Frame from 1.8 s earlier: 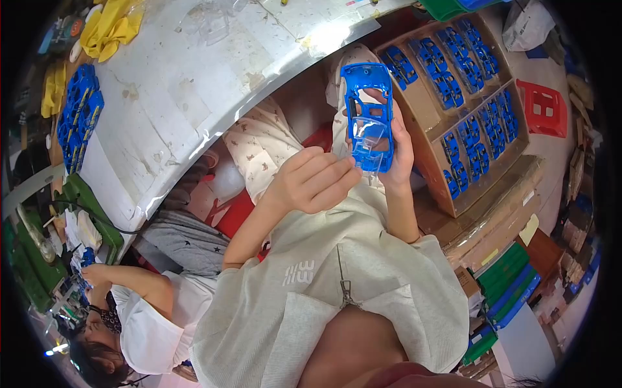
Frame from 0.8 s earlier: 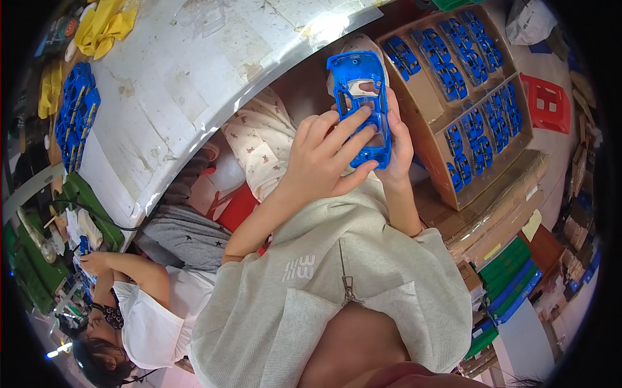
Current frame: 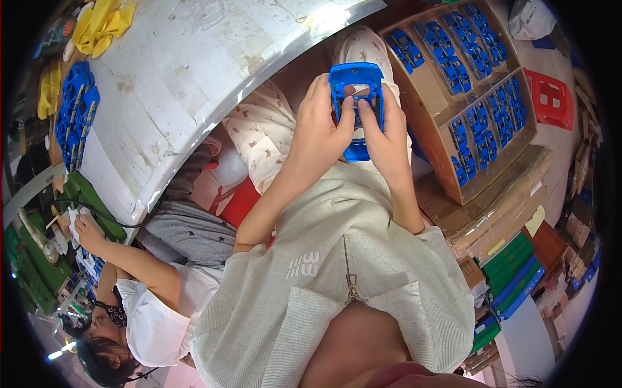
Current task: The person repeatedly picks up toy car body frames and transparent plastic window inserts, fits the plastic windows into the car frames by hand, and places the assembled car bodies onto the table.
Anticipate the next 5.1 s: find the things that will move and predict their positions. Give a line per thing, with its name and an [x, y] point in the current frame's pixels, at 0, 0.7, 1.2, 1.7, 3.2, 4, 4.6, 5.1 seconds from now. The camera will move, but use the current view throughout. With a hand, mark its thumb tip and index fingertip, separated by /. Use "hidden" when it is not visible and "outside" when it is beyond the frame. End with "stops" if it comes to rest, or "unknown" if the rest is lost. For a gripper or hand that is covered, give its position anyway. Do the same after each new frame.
blue toy car body: [357, 111] [355, 113] [341, 104] [344, 102] [351, 102] [106, 143] [108, 161] [108, 161]
blue toy car body: [410, 48] [410, 48] [410, 48] [410, 48] [410, 48] [410, 48] [402, 47] [448, 70]
clear plastic window insert: [358, 113] [356, 115] [344, 105] [345, 99] [352, 98] hidden hidden hidden
clear plastic window insert: hidden hidden hidden hidden hidden hidden [201, 15] [167, 49]
left hand: [350, 99]/[343, 86] [352, 99]/[348, 88] [337, 91]/[332, 79] [352, 110]/[349, 92] [357, 110]/[354, 96] [114, 132]/[99, 149] [202, 23]/[192, 7] [166, 43]/[163, 31]
right hand: [361, 101]/[361, 95] [366, 102]/[369, 101] [353, 115]/[346, 97] [355, 111]/[352, 99] [359, 111]/[357, 100] [400, 49]/[398, 46] [407, 61]/[419, 64] [467, 75]/[466, 62]

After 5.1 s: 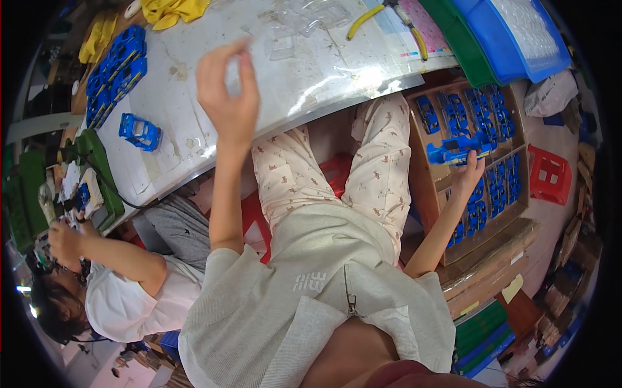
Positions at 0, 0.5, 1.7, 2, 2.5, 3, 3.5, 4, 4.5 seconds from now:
blue toy car body: [459, 150] [384, 125] [358, 145] [365, 159] [369, 159] [362, 150] [276, 131] [144, 118] [150, 122]
clear plastic window insert: [243, 60] [368, 113] [351, 137] [356, 146] [365, 150] [362, 144] hidden hidden hidden
clear plastic window insert: hidden hidden hidden hidden hidden hidden hidden [277, 47] [265, 58]
left hand: [244, 54]/[245, 42] [365, 149]/[382, 130] [343, 115]/[335, 105] [354, 131]/[345, 120] [362, 138]/[355, 126] [359, 131]/[349, 116] [301, 126]/[246, 95] [162, 84]/[137, 83] [269, 67]/[269, 57]
right hand: [473, 150]/[475, 138] [347, 133]/[399, 117] [325, 162]/[381, 138] [359, 150]/[361, 134] [372, 143]/[377, 147] [366, 159]/[363, 145] [357, 172]/[357, 142] [419, 118]/[434, 111] [425, 132]/[438, 131]

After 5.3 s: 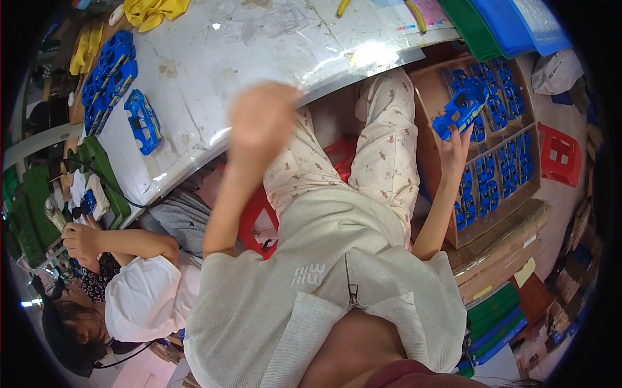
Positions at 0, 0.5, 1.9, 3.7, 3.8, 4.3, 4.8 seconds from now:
blue toy car body: [461, 110] [425, 133] [393, 141] [373, 146] [374, 145] [374, 142] [387, 142]
clear plastic window insert: [290, 103] [355, 128] [392, 148] [373, 146] [372, 145] [373, 142] [382, 149]
left hand: [280, 104]/[292, 95] [346, 168]/[360, 161] [365, 176]/[378, 171] [365, 182]/[380, 160] [367, 182]/[381, 158] [369, 181]/[382, 156] [362, 181]/[377, 173]
right hand: [455, 128]/[466, 107] [458, 148]/[426, 118] [421, 139]/[397, 110] [393, 142]/[373, 128] [393, 141]/[373, 127] [396, 139]/[382, 121] [412, 139]/[392, 112]

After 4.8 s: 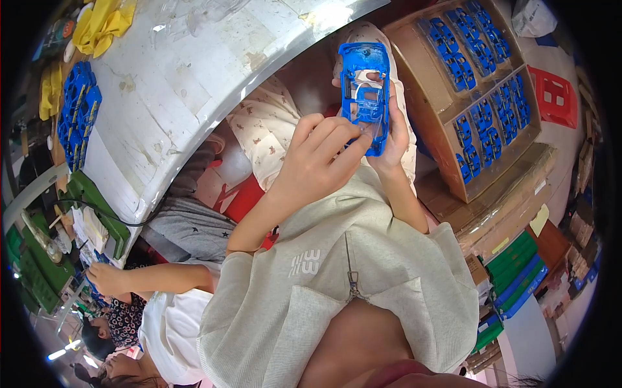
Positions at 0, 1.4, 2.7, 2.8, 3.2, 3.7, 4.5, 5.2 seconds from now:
blue toy car body: [365, 99] [350, 111] [346, 102] [345, 101] [292, 112] [114, 156] [117, 169] [117, 169]
blue toy car body: hidden [456, 74] [456, 74] [456, 74] [456, 74] [456, 74] [464, 70] [319, 73]
clear plastic window insert: [366, 111] [356, 115] [349, 103] [349, 102] [296, 117] hidden hidden hidden
clear plastic window insert: hidden hidden hidden hidden hidden hidden [128, 67] [175, 66]
left hand: [350, 150]/[364, 137] [351, 97]/[334, 76] [339, 87]/[331, 87] [338, 87]/[330, 87] [324, 132]/[252, 91] [126, 154]/[106, 165] [150, 39]/[130, 40] [183, 76]/[175, 71]
right hand: [397, 94]/[369, 69] [385, 107]/[361, 82] [352, 109]/[346, 90] [352, 108]/[346, 90] [315, 163]/[311, 105] [461, 79]/[466, 80] [475, 73]/[481, 84] [360, 82]/[363, 35]

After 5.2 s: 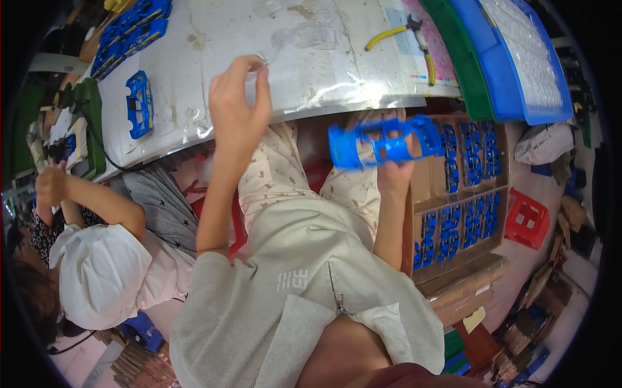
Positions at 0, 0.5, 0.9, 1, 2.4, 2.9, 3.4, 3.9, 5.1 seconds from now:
blue toy car body: [385, 142] [353, 94] [346, 94] [346, 93] [365, 139] [371, 143] [361, 136] [304, 105] [146, 87]
clear plastic window insert: [262, 60] [358, 110] [349, 91] [349, 89] [365, 142] [369, 143] [361, 135] hidden hidden
left hand: [263, 72]/[260, 64] [346, 143]/[361, 128] [343, 119]/[355, 103] [346, 118]/[356, 100] [359, 129]/[355, 118] [361, 134]/[350, 130] [352, 123]/[343, 124] [311, 112]/[281, 77] [264, 18]/[264, 12]
right hand: [378, 153]/[394, 119] [339, 126]/[383, 97] [333, 130]/[373, 101] [333, 128]/[372, 101] [372, 135]/[369, 128] [375, 136]/[373, 127] [359, 145]/[360, 137] [329, 185]/[349, 149] [434, 156]/[442, 162]

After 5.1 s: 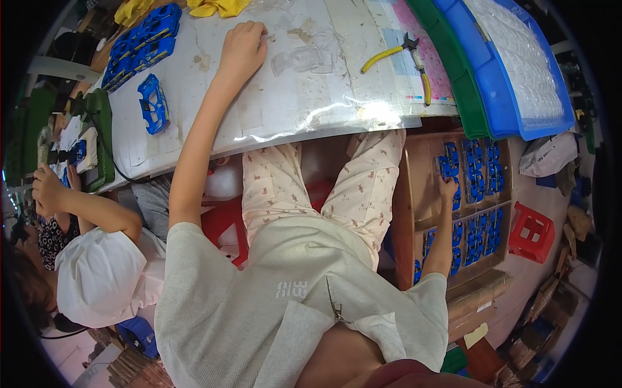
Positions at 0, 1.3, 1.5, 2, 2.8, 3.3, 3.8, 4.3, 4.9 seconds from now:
blue toy car body: [444, 169] [451, 198] [434, 212] [411, 190] [407, 206] [393, 210] [366, 185] [364, 181] [365, 178]
clear plastic window insert: [260, 33] [346, 170] [353, 170] [393, 212] [405, 221] [389, 227] [366, 193] [366, 190] [365, 182]
left hand: [266, 40]/[266, 34] [322, 195]/[327, 188] [332, 192]/[338, 185] [368, 241]/[382, 240] [392, 260]/[404, 234] [386, 211]/[382, 164] [370, 172]/[372, 166] [366, 171]/[367, 165] [363, 168]/[367, 160]
right hand: [438, 174]/[446, 179] [465, 210]/[442, 187] [439, 239]/[427, 186] [419, 194]/[436, 167] [394, 192]/[434, 198] [375, 192]/[423, 195] [352, 243]/[383, 175] [379, 186]/[370, 173] [372, 173]/[373, 166]

